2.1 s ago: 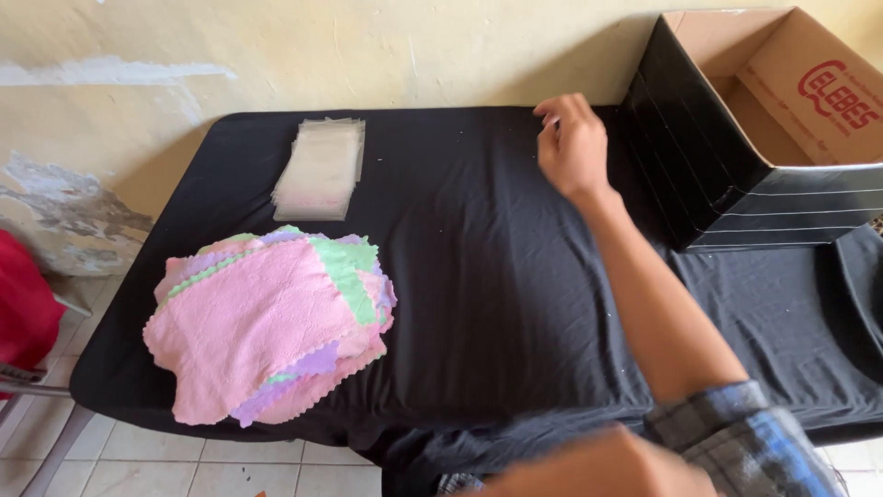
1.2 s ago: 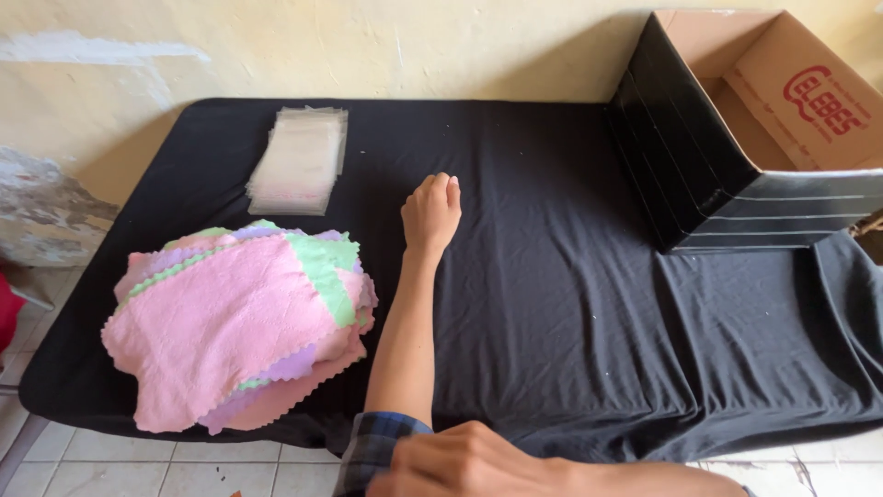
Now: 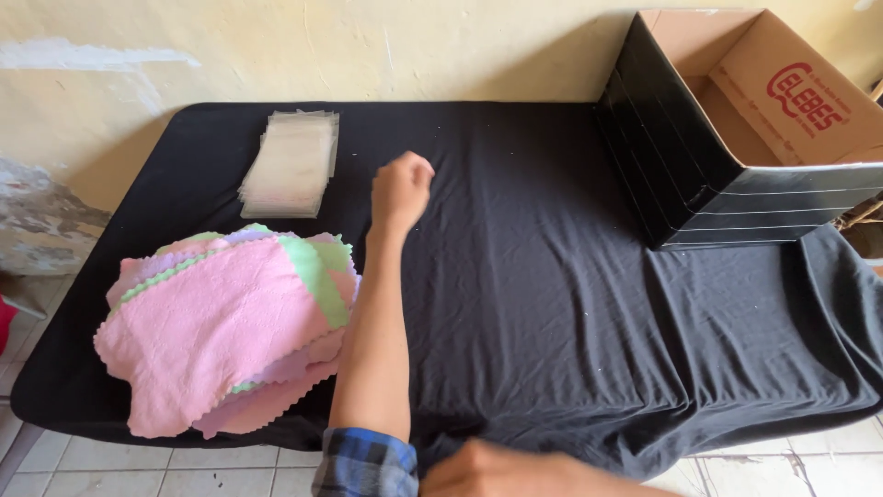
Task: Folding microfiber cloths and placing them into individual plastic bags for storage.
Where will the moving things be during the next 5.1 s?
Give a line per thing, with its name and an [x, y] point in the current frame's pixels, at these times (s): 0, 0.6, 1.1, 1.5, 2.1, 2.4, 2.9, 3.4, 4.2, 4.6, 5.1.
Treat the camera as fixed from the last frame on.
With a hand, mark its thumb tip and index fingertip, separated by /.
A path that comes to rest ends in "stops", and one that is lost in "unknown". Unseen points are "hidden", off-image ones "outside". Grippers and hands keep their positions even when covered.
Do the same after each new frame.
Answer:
pink and green microfiber cloth: [210, 331] [210, 331] [202, 331] [238, 314] [500, 295] [520, 347] [507, 281] [505, 260] [497, 259] stops
left hand: [424, 172]/[429, 177] [474, 221]/[465, 224] [473, 222]/[465, 220] [430, 280]/[430, 271] [428, 316]/[438, 299] [428, 354]/[432, 343] [434, 243]/[438, 231] [458, 225]/[464, 209] [488, 249]/[485, 221] [488, 252]/[472, 220] [509, 245]/[504, 224]

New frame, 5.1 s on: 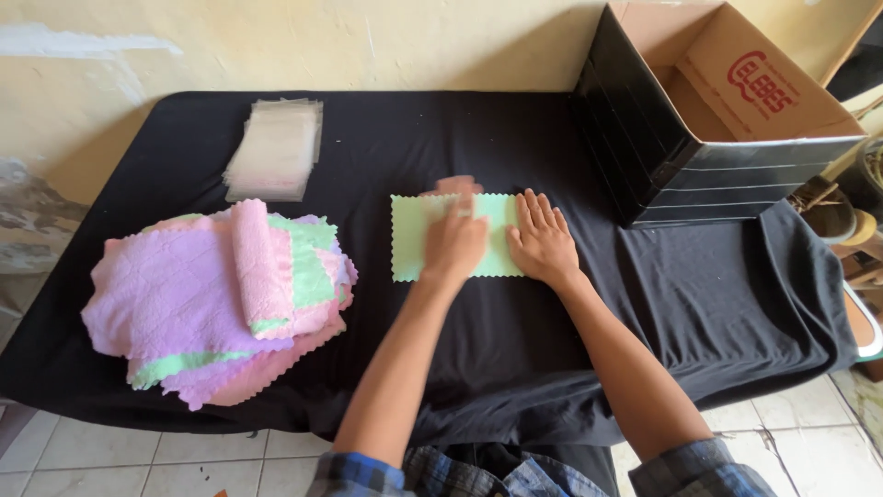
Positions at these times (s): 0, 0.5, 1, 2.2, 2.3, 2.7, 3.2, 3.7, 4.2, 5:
pink and green microfiber cloth: [475, 236] [475, 236] [475, 236] [475, 236] [475, 236] [475, 236] [475, 236] [475, 236] [474, 237] [471, 204]
left hand: [484, 221]/[479, 202] [503, 223]/[488, 203] [447, 223]/[421, 198] [448, 220]/[425, 193] [461, 214]/[449, 184] [497, 224]/[480, 200] [449, 220]/[427, 196] [448, 222]/[425, 196] [429, 218]/[414, 201] [405, 229]/[405, 226]
right hand: [511, 229]/[519, 201] [509, 232]/[515, 198] [507, 228]/[514, 196] [496, 229]/[511, 199] [496, 229]/[510, 198] [499, 227]/[501, 198] [498, 226]/[503, 198] [485, 225]/[494, 196] [517, 220]/[517, 206] [540, 230]/[531, 221]

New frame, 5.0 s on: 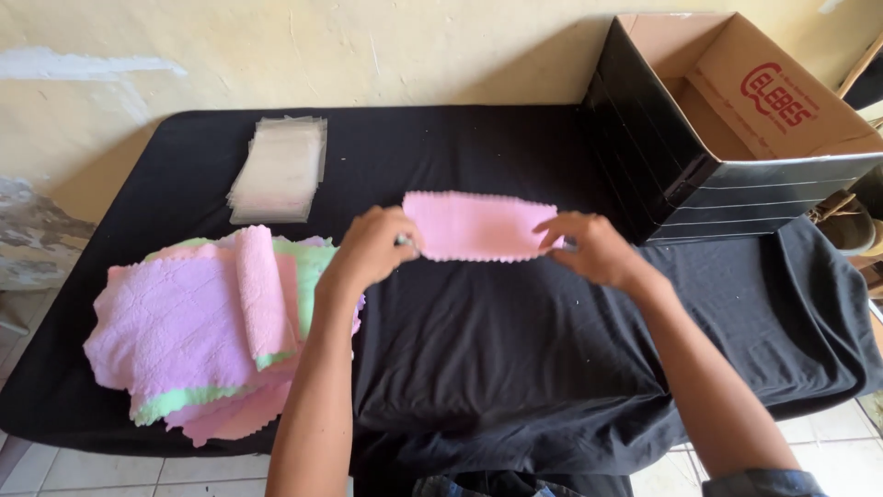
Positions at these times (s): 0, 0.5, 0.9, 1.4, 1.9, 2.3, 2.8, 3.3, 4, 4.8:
pink and green microfiber cloth: [481, 226] [484, 246] stops
left hand: [414, 253]/[414, 250] [447, 223]/[452, 214] [461, 245]/[458, 210] [462, 234]/[454, 207] [504, 234]/[502, 213] [513, 238]/[503, 214] [459, 237]/[440, 210] [444, 243]/[439, 209] [455, 233]/[437, 207] [457, 232]/[441, 209]
right hand: [554, 253]/[544, 244] [501, 227]/[491, 208] [440, 217]/[443, 200] [498, 238]/[511, 213] [527, 246]/[538, 214] [525, 245]/[537, 214] [520, 238]/[538, 208] [438, 234]/[455, 212] [513, 245]/[528, 214] [520, 244]/[536, 212]

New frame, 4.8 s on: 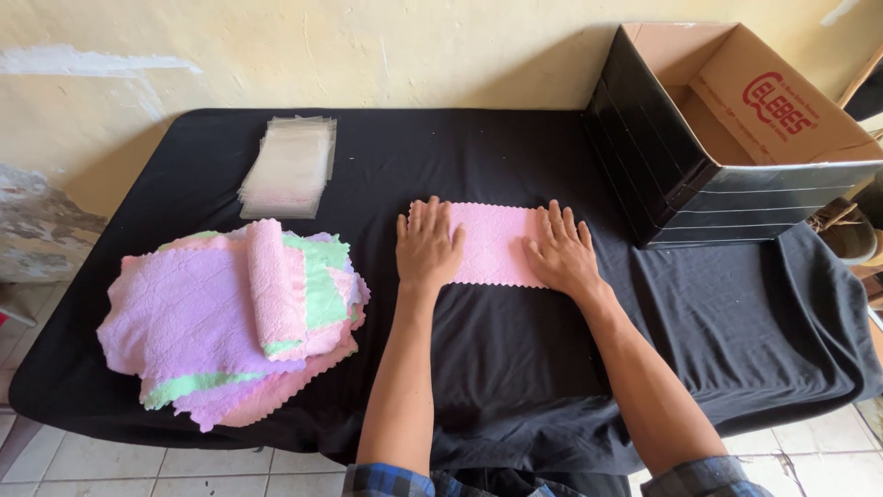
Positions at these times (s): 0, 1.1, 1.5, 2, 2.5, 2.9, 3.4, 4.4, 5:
pink and green microfiber cloth: [491, 244] [491, 244] [489, 242] [473, 236] [471, 238] [470, 237] [467, 239] stops
left hand: [463, 228]/[447, 205] [462, 222]/[445, 207] [514, 205]/[524, 188] [498, 201]/[506, 193] [476, 208]/[474, 187] [472, 208]/[471, 188] [470, 207]/[468, 189] [518, 234]/[509, 222] [536, 300]/[518, 264]
right hand: [524, 241]/[541, 211] [568, 235]/[567, 213] [544, 227]/[548, 207] [508, 266]/[518, 234] [497, 265]/[494, 260] [487, 271]/[488, 270] [483, 276]/[485, 277] [522, 231]/[513, 226] [487, 237]/[466, 218]

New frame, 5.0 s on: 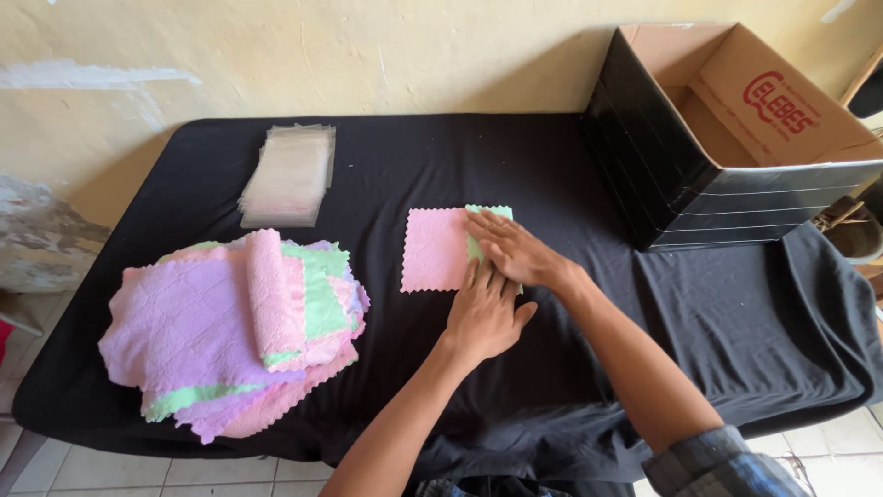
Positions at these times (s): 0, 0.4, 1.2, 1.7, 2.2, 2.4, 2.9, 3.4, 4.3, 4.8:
pink and green microfiber cloth: [461, 250] [461, 250] [461, 250] [461, 250] [461, 250] [459, 244] [477, 244] [490, 247] stops
left hand: [535, 305]/[517, 269] [505, 240]/[500, 242] [518, 212]/[507, 227] [435, 203]/[427, 201] [429, 211]/[418, 198] [431, 205]/[423, 212] [459, 195]/[464, 193] [471, 200]/[482, 191] [500, 204]/[501, 204] [497, 248]/[493, 244]
right hand: [485, 242]/[463, 223] [502, 230]/[477, 211] [485, 348]/[474, 292] [475, 298]/[460, 266] [457, 282]/[449, 263] [453, 280]/[445, 267] [446, 276]/[433, 264] [508, 266]/[500, 251] [519, 274]/[510, 267] [519, 236]/[509, 213]

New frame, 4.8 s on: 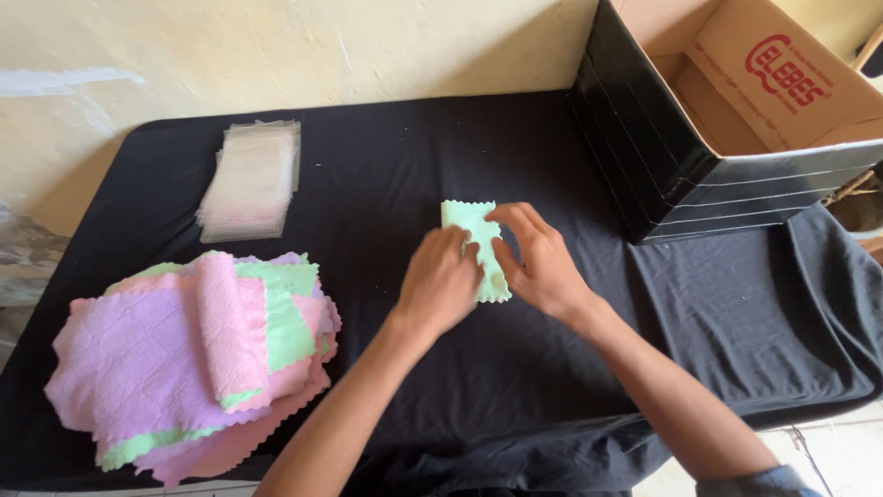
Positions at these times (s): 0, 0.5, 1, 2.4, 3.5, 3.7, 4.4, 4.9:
pink and green microfiber cloth: [473, 250] [473, 250] [473, 250] [473, 250] [475, 249] [476, 260] [476, 275] [473, 277]
left hand: [475, 257]/[470, 252] [504, 312]/[485, 268] [490, 286]/[485, 261] [470, 204]/[478, 205] [454, 222]/[454, 207] [448, 241]/[454, 225] [441, 292]/[450, 286] [455, 246]/[459, 228]
right hand: [496, 246]/[483, 221] [450, 241]/[425, 234] [454, 214]/[432, 198] [481, 328]/[449, 298] [491, 214]/[491, 205] [494, 229]/[492, 219] [506, 288]/[494, 280] [494, 259]/[478, 241]

